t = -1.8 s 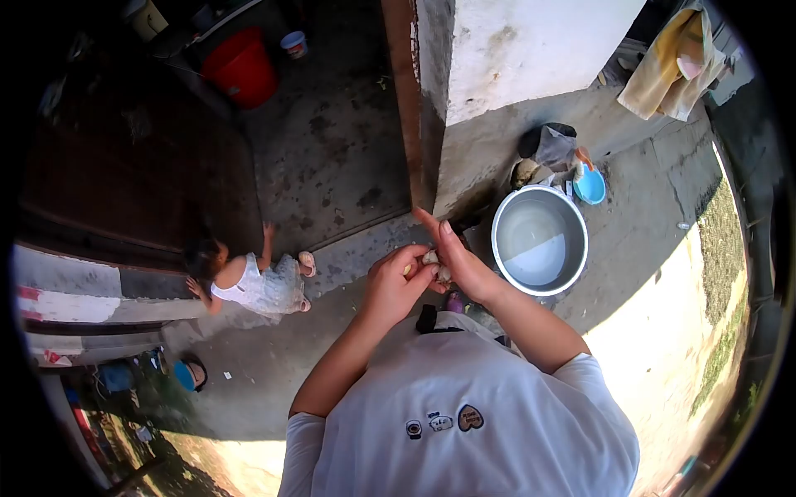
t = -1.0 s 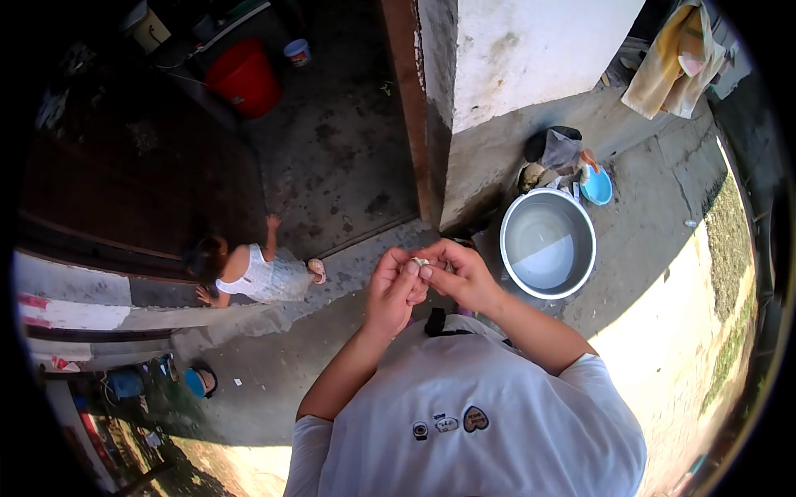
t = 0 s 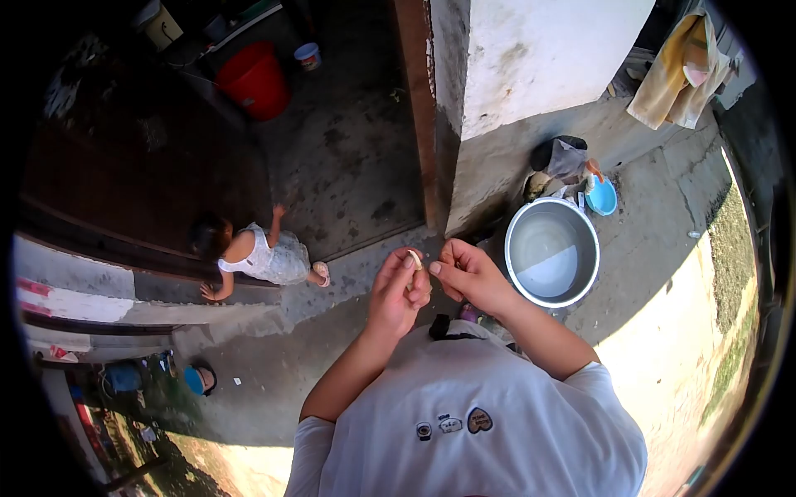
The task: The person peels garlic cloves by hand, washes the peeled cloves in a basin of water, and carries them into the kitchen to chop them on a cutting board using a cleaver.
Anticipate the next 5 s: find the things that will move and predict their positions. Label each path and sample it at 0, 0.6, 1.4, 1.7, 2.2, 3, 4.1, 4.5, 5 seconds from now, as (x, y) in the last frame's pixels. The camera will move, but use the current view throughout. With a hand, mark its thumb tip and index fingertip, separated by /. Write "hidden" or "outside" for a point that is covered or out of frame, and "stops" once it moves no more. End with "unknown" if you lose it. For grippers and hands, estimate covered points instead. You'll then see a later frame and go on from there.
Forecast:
garlic clove: (415, 260) (418, 264) (425, 266) (414, 268) (417, 267) (417, 265) (421, 274) stops
left hand: (409, 258)/(416, 257) (413, 265)/(414, 271) (424, 277)/(417, 258) (408, 271)/(416, 264) (416, 274)/(414, 264) (417, 275)/(411, 261) (423, 283)/(419, 270) (423, 281)/(419, 268) (423, 285)/(421, 275)
right hand: (439, 265)/(446, 266) (433, 283)/(432, 276) (438, 275)/(436, 276) (430, 279)/(429, 285) (431, 269)/(429, 265) (427, 266)/(425, 266) (434, 274)/(431, 270) (435, 274)/(433, 273) (436, 279)/(434, 279)

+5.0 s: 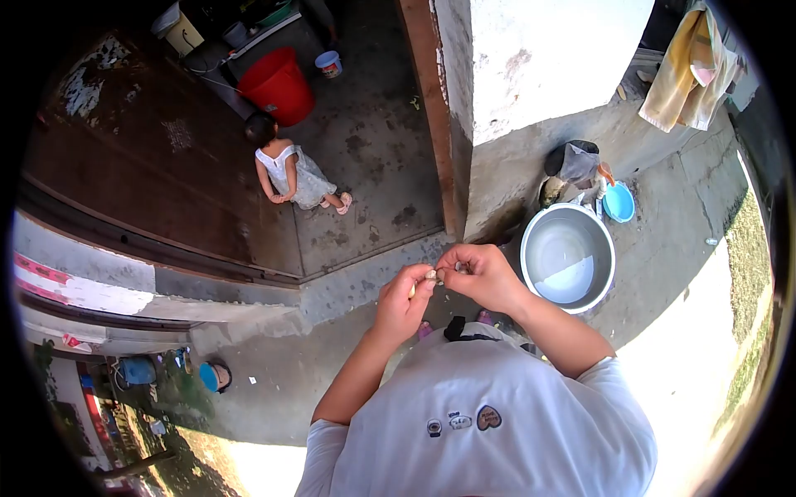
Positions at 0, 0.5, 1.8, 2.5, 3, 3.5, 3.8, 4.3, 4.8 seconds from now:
garlic clove: (432, 275) (429, 276) (413, 265) (422, 273) (421, 268) (417, 266) (426, 272) (429, 272) (422, 264)
peeled garlic cloves: (412, 291) (411, 295) (392, 280) (400, 286) (399, 281) (397, 287) (407, 290) stops
left hand: (431, 280)/(430, 271) (431, 284)/(424, 273) (407, 267)/(415, 255) (417, 276)/(423, 263) (418, 268)/(421, 261) (418, 273)/(419, 260) (429, 277)/(426, 265) (431, 278)/(428, 268) (421, 267)/(425, 260)

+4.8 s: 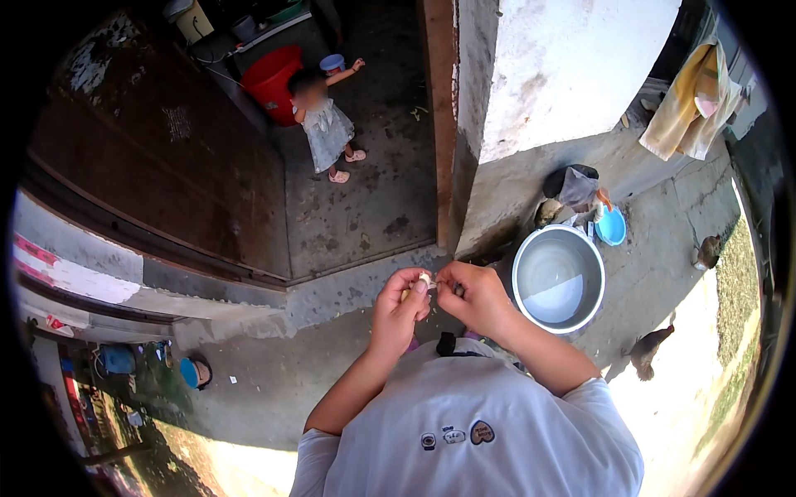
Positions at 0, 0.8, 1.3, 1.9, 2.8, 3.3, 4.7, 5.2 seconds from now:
garlic clove: (425, 280) (424, 286) (418, 284) (420, 283) (423, 293) (408, 282) (426, 297) (402, 285)
peeled garlic cloves: (409, 300) (406, 294) (403, 297) (401, 301) (399, 310) (396, 311) hidden (394, 312)
left hand: (424, 283)/(429, 275) (421, 291)/(417, 279) (412, 288)/(413, 274) (421, 288)/(418, 273) (424, 301)/(424, 285) (399, 287)/(414, 279) (422, 305)/(425, 286) (390, 288)/(410, 278)

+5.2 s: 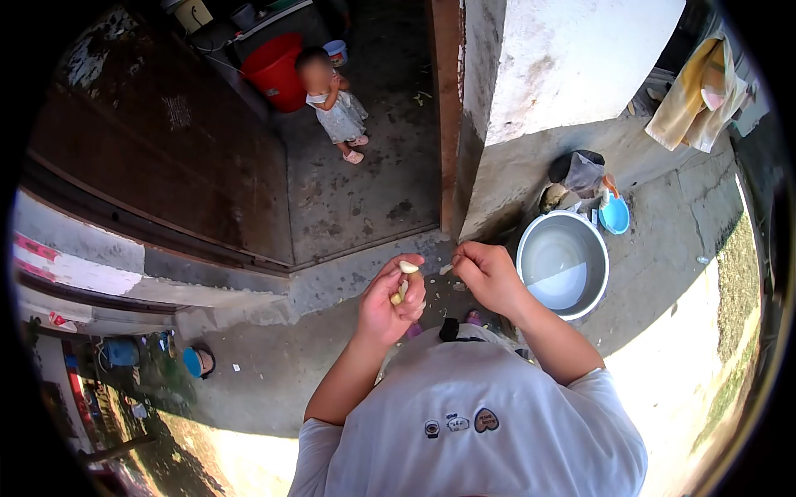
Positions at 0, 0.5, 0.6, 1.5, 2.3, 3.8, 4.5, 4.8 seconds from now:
garlic clove: (408, 267) (416, 279) (416, 281) hidden hidden hidden hidden hidden
garlic clove: hidden hidden hidden (398, 287) (427, 272) (405, 261) (424, 272) (405, 258)
peeled garlic cloves: (399, 294) (405, 297) (407, 298) (389, 296) (401, 281) (384, 278) (403, 286) (400, 284)
left hand: (395, 270)/(416, 260) (404, 272)/(422, 258) (407, 272)/(422, 257) (394, 271)/(399, 276) (422, 272)/(423, 264) (403, 267)/(407, 251) (424, 278)/(425, 263) (409, 263)/(412, 246)
right hand: (456, 265)/(457, 266) (431, 286)/(427, 273) (429, 288)/(426, 279) (476, 225)/(437, 244) (439, 253)/(430, 247) (430, 281)/(433, 284) (431, 277)/(432, 269) (430, 279)/(430, 272)

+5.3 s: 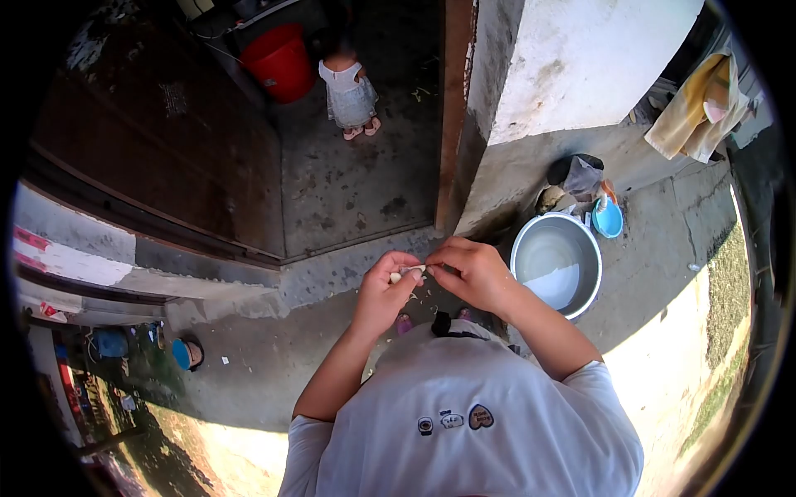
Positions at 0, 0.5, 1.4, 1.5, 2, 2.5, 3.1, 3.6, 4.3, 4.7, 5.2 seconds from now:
garlic clove: (419, 268) (419, 272) (426, 276) (425, 277) (429, 277) (436, 268) (433, 279) (426, 285) (426, 300) (416, 286) (411, 278)
peeled garlic cloves: (396, 277) (396, 278) (408, 282) (404, 283) (402, 283) (399, 283) (405, 284) (410, 284) (406, 294) stops
left hand: (416, 270)/(416, 260) (419, 268)/(421, 259) (426, 282)/(425, 270) (424, 283)/(423, 272) (419, 280)/(422, 273) (402, 263)/(414, 262) (426, 278)/(433, 278) (423, 291)/(425, 280) (423, 303)/(426, 293) (410, 287)/(420, 285) (405, 272)/(416, 277)
right hand: (439, 271)/(433, 262) (435, 284)/(434, 276) (449, 265)/(449, 259) (448, 270)/(446, 262) (443, 277)/(443, 268) (447, 276)/(448, 266) (447, 289)/(446, 281) (468, 264)/(472, 261) (442, 302)/(440, 293) (440, 301)/(444, 291) (440, 267)/(428, 244)

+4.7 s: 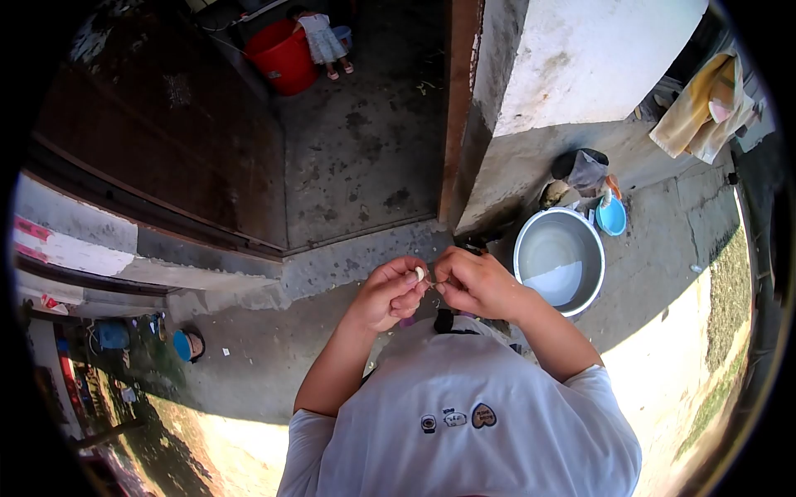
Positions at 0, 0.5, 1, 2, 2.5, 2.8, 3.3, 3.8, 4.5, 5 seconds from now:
garlic clove: hidden hidden (449, 269) (432, 258) (422, 257) (417, 254) (424, 258) (423, 264) (426, 262) (427, 257)
left hand: (413, 275)/(423, 273) (408, 259)/(420, 265) (447, 276)/(447, 263) (421, 262)/(427, 266) (411, 254)/(421, 255) (406, 250)/(416, 253) (416, 255)/(420, 257) (418, 259)/(427, 262) (419, 257)/(425, 260) (421, 252)/(425, 254)
right hand: (444, 290)/(447, 279) (444, 254)/(432, 232) (473, 226)/(445, 210) (428, 270)/(439, 263) (435, 256)/(433, 256) (435, 264)/(430, 255) (436, 265)/(435, 261) (454, 247)/(458, 249) (438, 271)/(433, 262) (440, 268)/(439, 262)

